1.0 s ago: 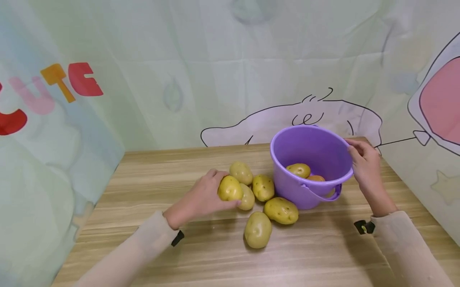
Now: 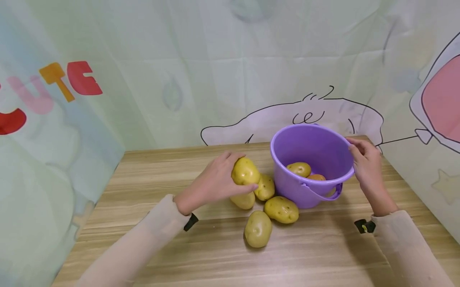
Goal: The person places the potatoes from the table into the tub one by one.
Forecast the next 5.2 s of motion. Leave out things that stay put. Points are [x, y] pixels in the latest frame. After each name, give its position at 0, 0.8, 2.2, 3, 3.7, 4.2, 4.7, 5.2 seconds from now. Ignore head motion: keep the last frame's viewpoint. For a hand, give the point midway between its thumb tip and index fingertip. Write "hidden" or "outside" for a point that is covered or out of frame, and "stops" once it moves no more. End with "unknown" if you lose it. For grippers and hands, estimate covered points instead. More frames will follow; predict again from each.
glossy yellow potato: [245, 172] [262, 160] [287, 146] [296, 152] [301, 168] stops
left hand: [243, 169] [260, 159] [282, 146] [294, 153] [290, 148] [274, 143] [259, 145] [251, 151]

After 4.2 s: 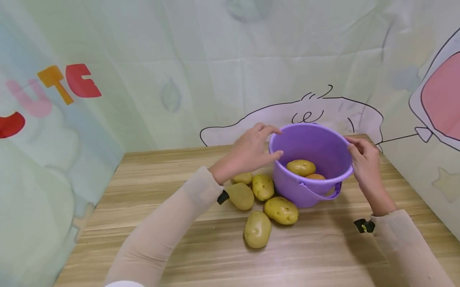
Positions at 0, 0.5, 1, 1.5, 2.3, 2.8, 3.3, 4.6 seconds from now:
left hand: [272, 143] [258, 145] [250, 151] [248, 161] [245, 182] [243, 187] [242, 192] [242, 195]

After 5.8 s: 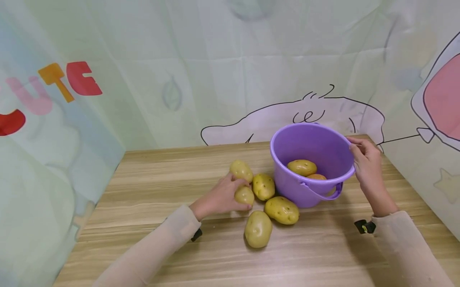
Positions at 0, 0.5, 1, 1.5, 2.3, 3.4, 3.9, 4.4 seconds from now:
pale round potato: [244, 196] [242, 195] [243, 191] [244, 183] [254, 166] [288, 148] [295, 151] [297, 156]
left hand: [242, 197] [240, 194] [241, 191] [243, 181] [253, 164] [286, 146] [294, 150] [297, 153]

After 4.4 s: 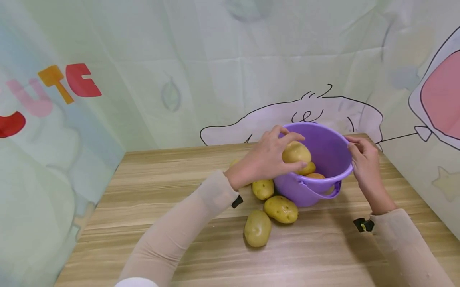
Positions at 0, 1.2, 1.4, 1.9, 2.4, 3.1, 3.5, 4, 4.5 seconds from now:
pale round potato: [296, 155] [314, 175] stops
left hand: [295, 152] [275, 154] [270, 154] [263, 159] [257, 167] [251, 183] [252, 196] [254, 208] [255, 217]

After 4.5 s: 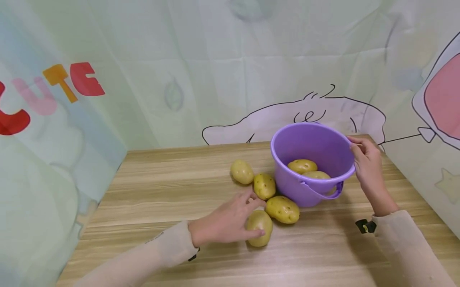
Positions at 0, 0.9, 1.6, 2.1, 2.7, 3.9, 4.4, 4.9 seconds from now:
large pale oval potato: [259, 228] [259, 229] [260, 230] [261, 230] [261, 231] [256, 227] [255, 223] [253, 211]
left hand: [256, 217] [260, 224] [259, 227] [259, 229] [259, 230] [254, 227] [253, 223] [252, 211]

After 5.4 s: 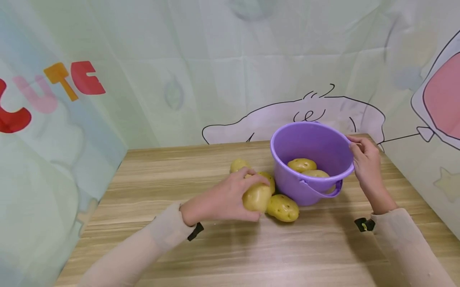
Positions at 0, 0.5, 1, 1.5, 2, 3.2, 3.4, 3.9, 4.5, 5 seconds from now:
large pale oval potato: [257, 198] [261, 184] [267, 168] [277, 151] [285, 145] [291, 159] stops
left hand: [256, 199] [261, 188] [267, 168] [276, 152] [284, 145] [292, 146] [289, 146] [278, 142] [264, 138] [256, 142]

